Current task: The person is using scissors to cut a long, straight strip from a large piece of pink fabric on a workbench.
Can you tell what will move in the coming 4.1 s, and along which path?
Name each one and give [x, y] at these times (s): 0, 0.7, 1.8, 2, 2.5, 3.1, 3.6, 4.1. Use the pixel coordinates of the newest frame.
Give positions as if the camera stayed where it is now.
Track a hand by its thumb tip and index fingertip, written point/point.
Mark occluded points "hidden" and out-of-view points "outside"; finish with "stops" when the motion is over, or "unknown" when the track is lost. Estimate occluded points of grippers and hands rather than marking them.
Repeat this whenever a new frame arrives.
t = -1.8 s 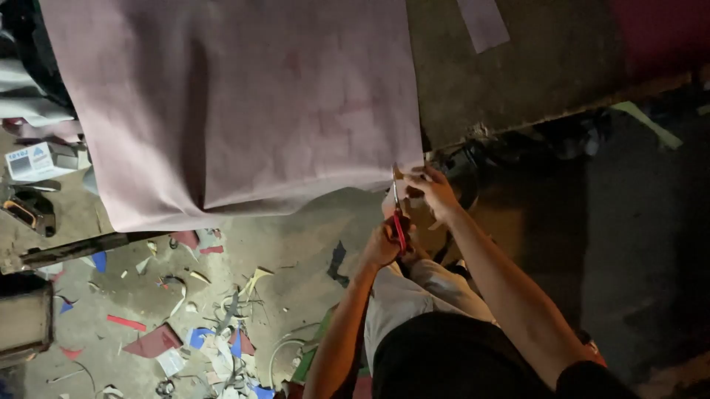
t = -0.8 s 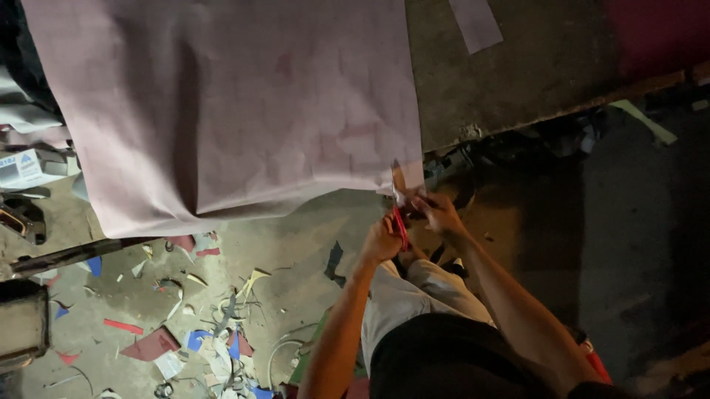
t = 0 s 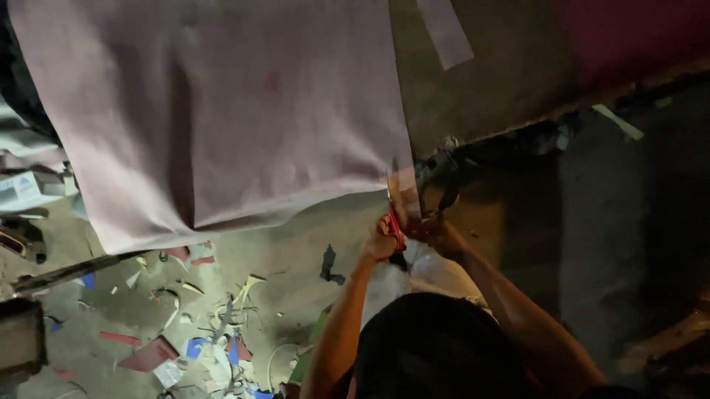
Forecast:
red-handled scissors: [393, 218] [395, 224] [397, 210] [396, 205] [397, 195] [397, 185] [395, 175] [395, 159]
narrow pink fabric strip: [407, 188] [405, 187] [412, 184] [411, 182] [411, 177] [409, 173] [410, 169] [413, 155]
left hand: [400, 231]/[394, 224] [409, 242]/[407, 234] [407, 227]/[398, 228] [407, 221]/[398, 221] [405, 219]/[402, 217] [402, 195]/[399, 186] [410, 194]/[408, 188] [412, 185]/[405, 182]
right hand: [416, 235]/[418, 237] [402, 202]/[402, 202] [425, 220]/[423, 217] [422, 208]/[422, 214] [424, 217]/[420, 212] [410, 224]/[425, 223] [430, 217]/[439, 204] [408, 146]/[412, 118]

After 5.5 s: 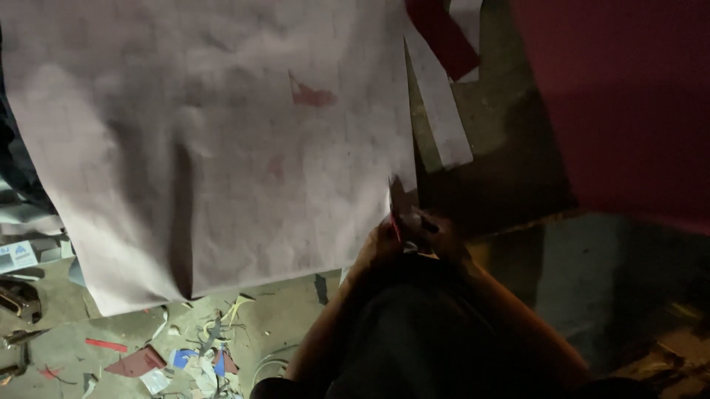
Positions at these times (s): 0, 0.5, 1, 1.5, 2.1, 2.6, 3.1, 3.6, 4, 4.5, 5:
red-handled scissors: [394, 219] [392, 205] [390, 185] [389, 171] [387, 155] [386, 134] [385, 114] [384, 102] [383, 90] [380, 81] [375, 68]
narrow pink fabric strip: [408, 208] [405, 196] [404, 185] [405, 179] [406, 172] [405, 162] [407, 158] [407, 152] [407, 151] [408, 149] [395, 135]
left hand: [408, 232]/[406, 236] [409, 225]/[408, 228] [409, 199]/[406, 208] [402, 183]/[400, 197] [396, 166]/[391, 177] [400, 142]/[398, 154] [392, 132]/[392, 139] [390, 120]/[395, 124] [390, 105]/[390, 113] [386, 93]/[389, 99] [377, 80]/[384, 86]
right hand: [414, 227]/[413, 216] [403, 197]/[405, 176] [412, 197]/[412, 176] [417, 199]/[422, 182] [422, 189]/[425, 172] [405, 149]/[412, 128] [412, 147]/[412, 148] [411, 149]/[414, 136] [411, 150]/[415, 133] [412, 155]/[415, 135] [387, 50]/[396, 28]

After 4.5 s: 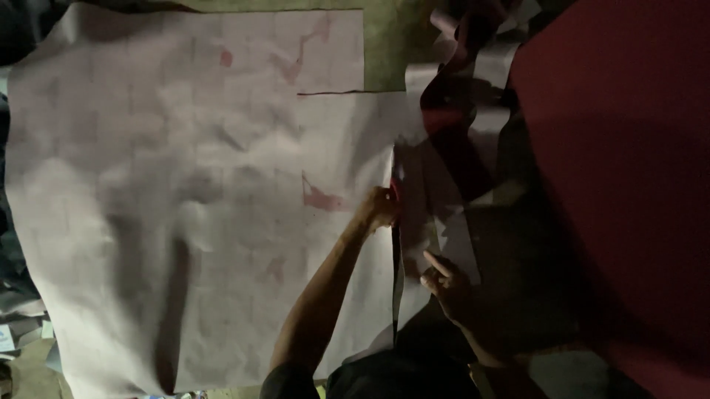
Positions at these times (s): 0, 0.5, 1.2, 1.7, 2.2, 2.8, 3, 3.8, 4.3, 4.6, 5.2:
red-handled scissors: [395, 186] [391, 175] [394, 154] [391, 140] [389, 122] [336, 311] [334, 356] outside [314, 353] [325, 320] [253, 187]
long pink fabric panel with red underside: [368, 260] [368, 260] [368, 260] [368, 260] [368, 260] [368, 260] [368, 260] [368, 260] [349, 254] [349, 247] [310, 114]
narrow pink fabric strip: [416, 255] [404, 256] [408, 254] [408, 251] [405, 253] [407, 255] [411, 273] [450, 242] [482, 217] stops
left hand: [399, 200]/[402, 205] [392, 187]/[398, 193] [391, 173]/[399, 176] [390, 160]/[397, 160] [389, 134]/[392, 144] [349, 337]/[350, 313] [343, 378]/[340, 360] outside [327, 362]/[317, 361] [326, 331]/[323, 335] [270, 207]/[255, 209]
right hand: [421, 278]/[425, 254] [406, 181]/[417, 153] [414, 157]/[414, 124] [400, 154]/[411, 124] [405, 156]/[405, 142] [412, 243]/[411, 208] [432, 270]/[421, 257] unknown

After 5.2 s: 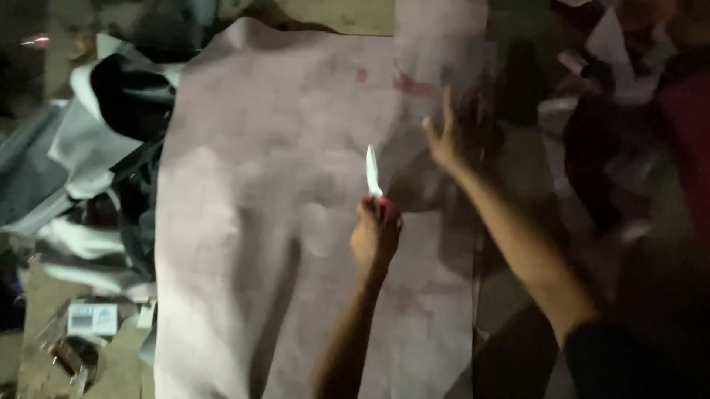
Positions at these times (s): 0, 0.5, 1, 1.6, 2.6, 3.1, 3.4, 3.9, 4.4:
red-handled scissors: [376, 191] [378, 309] outside outside outside [374, 372] [372, 323] [369, 248] outside
long pink fabric panel with red underside: [435, 127] [430, 136] [431, 194] [435, 271] [445, 273] [436, 235] [432, 215] [425, 187] [424, 268]
left hand: [390, 212]/[374, 213] [386, 335]/[381, 323] outside outside outside unknown
right hand: [425, 128]/[444, 98] [416, 177]/[430, 148] [453, 370]/[460, 357] outside unknown

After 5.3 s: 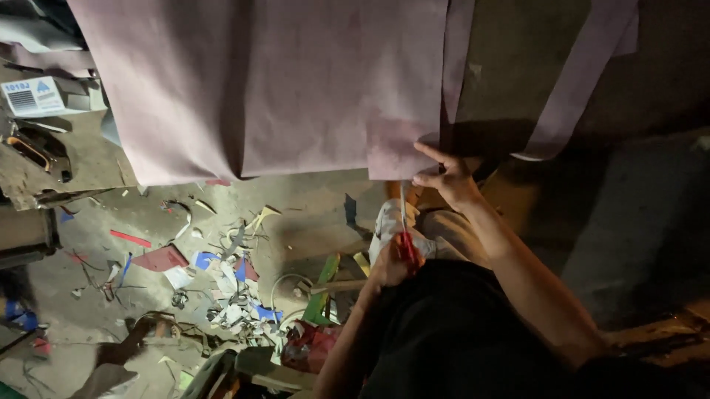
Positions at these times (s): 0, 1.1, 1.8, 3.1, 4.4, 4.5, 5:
red-handled scissors: [405, 233] [407, 214] [406, 212] [410, 206] [412, 196] [412, 194] [413, 189]
long pink fabric panel with red underside: [404, 72] [404, 83] [404, 82] [416, 74] [427, 57] [427, 55] [429, 44]
left hand: [416, 252]/[414, 245] [409, 240]/[419, 214] [409, 240]/[418, 214] [410, 233]/[419, 218] [409, 225]/[411, 211] [408, 223]/[410, 205] [425, 221]/[422, 209]
right hand: [412, 181]/[415, 144] [419, 187]/[423, 154] [416, 183]/[423, 150] [422, 193]/[424, 167] [423, 230]/[425, 225] [422, 229]/[426, 227] [429, 236]/[430, 220]

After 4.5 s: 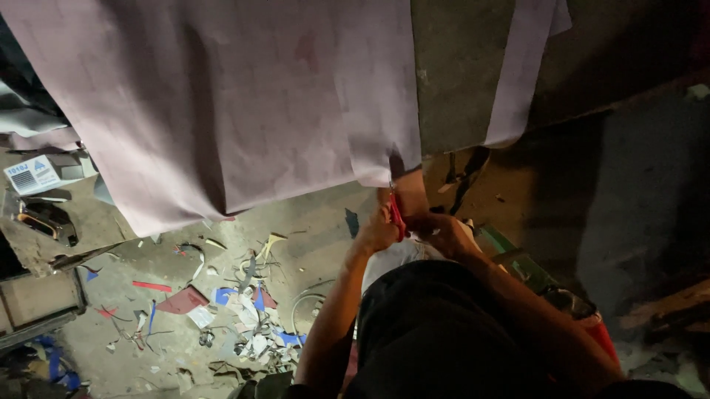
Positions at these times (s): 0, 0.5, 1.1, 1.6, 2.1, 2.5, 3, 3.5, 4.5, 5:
red-handled scissors: [394, 202] [392, 196] [396, 191] [395, 185] [396, 180] [395, 180] [409, 183] [410, 191] [413, 186] [396, 216]
long pink fabric panel with red underside: [373, 72] [370, 63] [376, 52] [375, 51] [376, 50] [377, 49] [385, 42] [387, 45] [395, 43] [390, 39]
left hand: [395, 230]/[395, 212] [408, 225]/[405, 214] [410, 217]/[405, 193] [400, 209]/[405, 177] [405, 208]/[403, 194] [408, 197]/[405, 189] [426, 197]/[414, 189] [429, 203]/[414, 196] [417, 202]/[408, 186] [403, 224]/[397, 230]
right hand: [406, 234]/[411, 231] [413, 240]/[412, 224] [413, 251]/[411, 240] [418, 253]/[412, 243] [420, 192]/[431, 161] [414, 183]/[414, 181] [426, 211]/[423, 210] [425, 220]/[432, 222] [426, 230]/[441, 233] [442, 199]/[453, 186]

